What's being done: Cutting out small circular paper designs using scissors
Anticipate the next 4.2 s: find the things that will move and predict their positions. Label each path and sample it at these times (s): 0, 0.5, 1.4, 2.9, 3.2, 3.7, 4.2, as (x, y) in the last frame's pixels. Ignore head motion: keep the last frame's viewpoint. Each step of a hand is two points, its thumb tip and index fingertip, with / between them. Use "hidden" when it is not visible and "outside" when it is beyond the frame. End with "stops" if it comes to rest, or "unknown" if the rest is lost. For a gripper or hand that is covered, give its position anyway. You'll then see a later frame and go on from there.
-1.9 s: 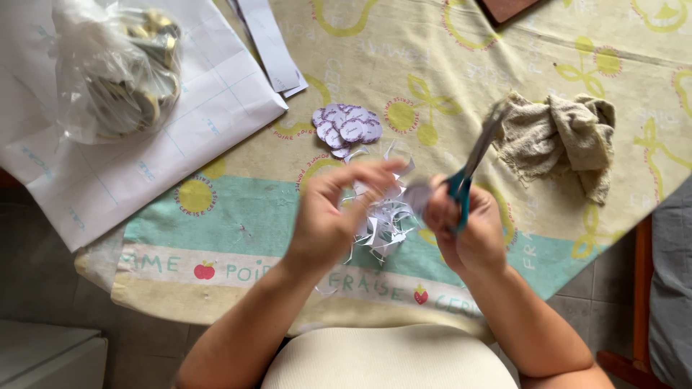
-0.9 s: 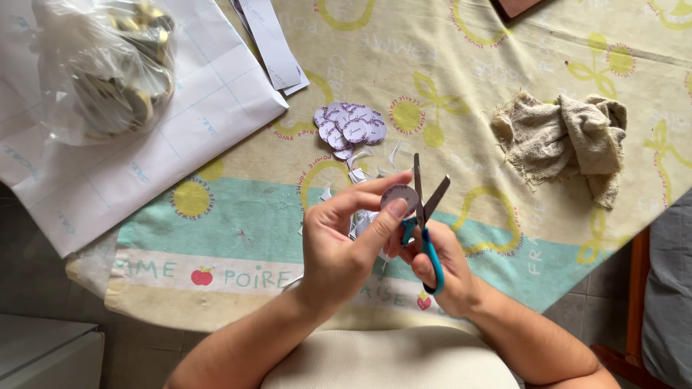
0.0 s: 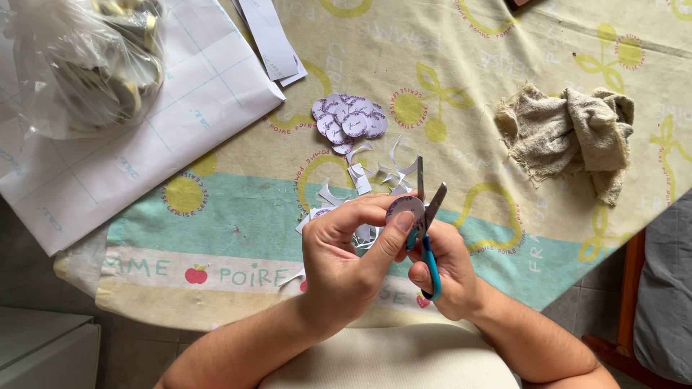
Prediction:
teal-handled scissors: (422, 229) (423, 231) (428, 236) (429, 239) (428, 240) stops
round paper label with purple wreath: (404, 212) (405, 214) (407, 219) (406, 223) stops
left hand: (408, 218)/(405, 239) (406, 219)/(404, 240) (409, 223)/(405, 246) (409, 226)/(408, 253) (408, 228)/(404, 245) (406, 234)/(401, 247) (409, 231)/(403, 250)
right hand: (419, 268)/(405, 258) (419, 271)/(411, 266) (425, 278)/(410, 264) (430, 283)/(415, 269) (425, 282)/(423, 272) (431, 289)/(429, 281) (430, 289)/(421, 275)

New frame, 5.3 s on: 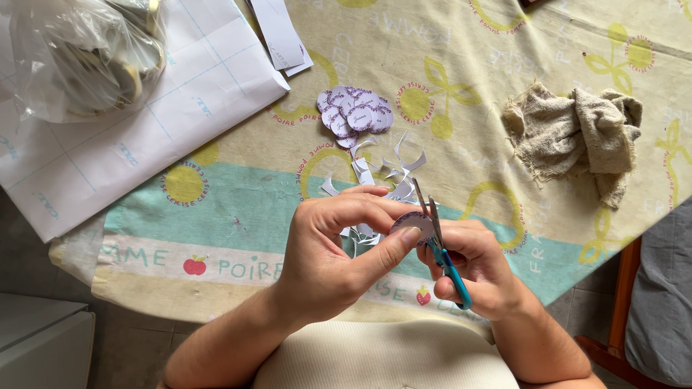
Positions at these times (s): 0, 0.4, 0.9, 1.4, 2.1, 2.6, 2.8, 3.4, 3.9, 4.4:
teal-handled scissors: (438, 242) (485, 261) (513, 194) (501, 190) (494, 195) (459, 207) (431, 217) (424, 221) stops
round paper label with purple wreath: (413, 228) (414, 229) (436, 211) (441, 213) (447, 215) (409, 192) (406, 197) (402, 206) stops
left hand: (418, 233)/(409, 248) (422, 234)/(409, 249) (429, 216)/(434, 222) (469, 242)/(476, 204) (447, 230)/(446, 217) (414, 203)/(407, 197) (415, 207)/(410, 214) (409, 216)/(404, 239) stops
right hand: (441, 291)/(421, 266) (467, 303)/(462, 252) (464, 215)/(456, 224) (445, 203)/(452, 203) (444, 218)/(454, 212) (450, 241)/(425, 234) (422, 264)/(396, 246) (428, 265)/(405, 249) (428, 266)/(415, 253) (427, 269)/(412, 254)

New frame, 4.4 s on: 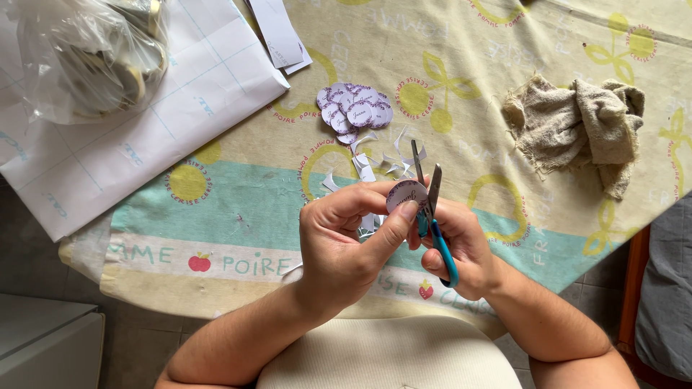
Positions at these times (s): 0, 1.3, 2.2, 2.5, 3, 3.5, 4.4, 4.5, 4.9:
right hand: (430, 258)/(415, 245) (434, 256)/(414, 247) (429, 258)/(412, 242) (430, 259)/(413, 246) (430, 260)/(419, 249) (433, 263)/(428, 254) (441, 267)/(435, 257) (440, 267)/(436, 257) (442, 270)/(433, 252)

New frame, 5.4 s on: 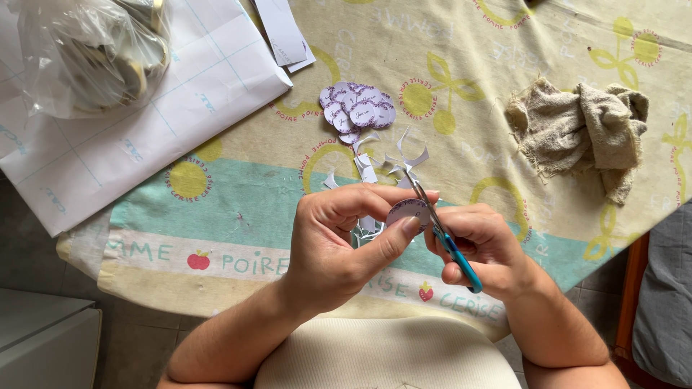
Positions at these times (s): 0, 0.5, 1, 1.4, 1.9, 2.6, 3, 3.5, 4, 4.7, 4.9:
teal-handled scissors: (439, 227) (446, 232) (548, 208) (528, 182) (500, 156) (480, 165) (459, 187) (469, 192) (489, 214) (510, 203) (494, 206)
round paper label with purple wreath: (409, 215) (411, 221) (427, 221) (422, 231) (359, 89) hidden hidden hidden hidden hidden hidden
square paper label with purple wreath: hidden hidden hidden hidden (345, 234) (347, 228) (380, 244) (460, 225) (524, 193) (498, 159) (554, 236)
left hand: (418, 226)/(404, 236) (422, 231)/(404, 241) (437, 229)/(417, 240) (430, 238)/(418, 245) (361, 97)/(368, 84) (322, 224)/(314, 211) (340, 236)/(337, 239) (446, 242)/(431, 246) (496, 175)/(494, 184) (463, 159)/(461, 174) (511, 216)/(497, 225)
right hand: (448, 277)/(452, 261) (456, 278)/(466, 262) (502, 243)/(501, 243) (476, 203)/(480, 205) (463, 178)/(470, 185) (448, 192)/(455, 194) (429, 217)/(440, 220) (440, 220)/(450, 225) (482, 265)/(441, 235) (524, 259)/(467, 246) (518, 249)/(460, 243)

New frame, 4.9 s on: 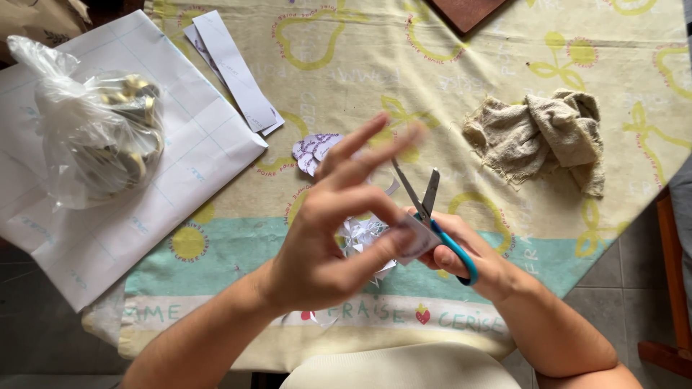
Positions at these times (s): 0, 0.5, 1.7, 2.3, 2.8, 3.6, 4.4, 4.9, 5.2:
teal-handled scissors: (427, 220) (435, 208) (460, 193) (471, 178) (411, 216) (379, 242) (381, 236) stops
square paper label with purple wreath: (414, 239) (406, 222) (408, 218) (421, 198) (363, 223) (341, 223) (349, 228) stops
left hand: (407, 228)/(399, 237) (401, 218)/(384, 231) (411, 214)/(399, 222) (405, 238)/(397, 221) (372, 221)/(369, 240) (356, 229)/(361, 243) (363, 232)/(364, 253) stops
right hand: (441, 254)/(413, 258) (439, 240)/(415, 236) (434, 220)/(428, 203) (442, 207)/(447, 210) (408, 247)/(383, 246) (380, 279)/(370, 271) (385, 272)/(378, 272) stops

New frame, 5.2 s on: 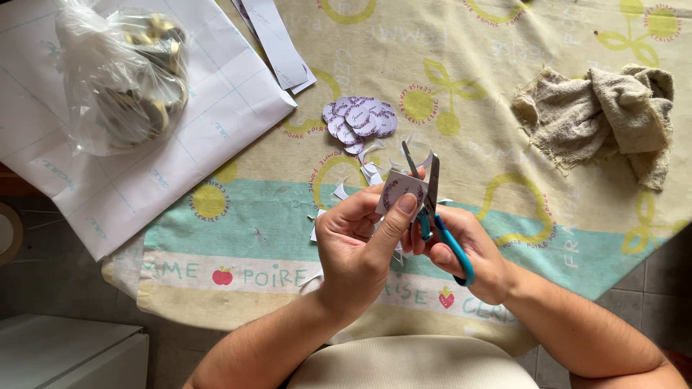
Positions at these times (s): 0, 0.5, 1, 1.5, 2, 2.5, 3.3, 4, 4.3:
teal-handled scissors: (428, 209) (424, 215) (423, 216) (423, 218) (429, 225) (431, 227) (437, 233) (429, 236) (428, 236)
square paper label with purple wreath: (402, 196) (398, 197) (395, 197) (391, 198) (397, 208) (395, 209) (398, 217) (392, 216) (391, 217)
left hand: (412, 205)/(407, 227) (408, 204)/(406, 227) (406, 205)/(402, 228) (401, 208)/(402, 218) (408, 214)/(411, 248) (408, 219)/(412, 235) (411, 229)/(407, 247) (396, 218)/(397, 242) (399, 219)/(394, 242)
right hand: (437, 251)/(419, 253) (431, 256)/(416, 254) (429, 254)/(423, 261) (429, 255)/(427, 263) (438, 268)/(429, 262) (437, 270)/(442, 268) (448, 280)/(446, 273) (430, 278)/(417, 265) (432, 278)/(420, 266)

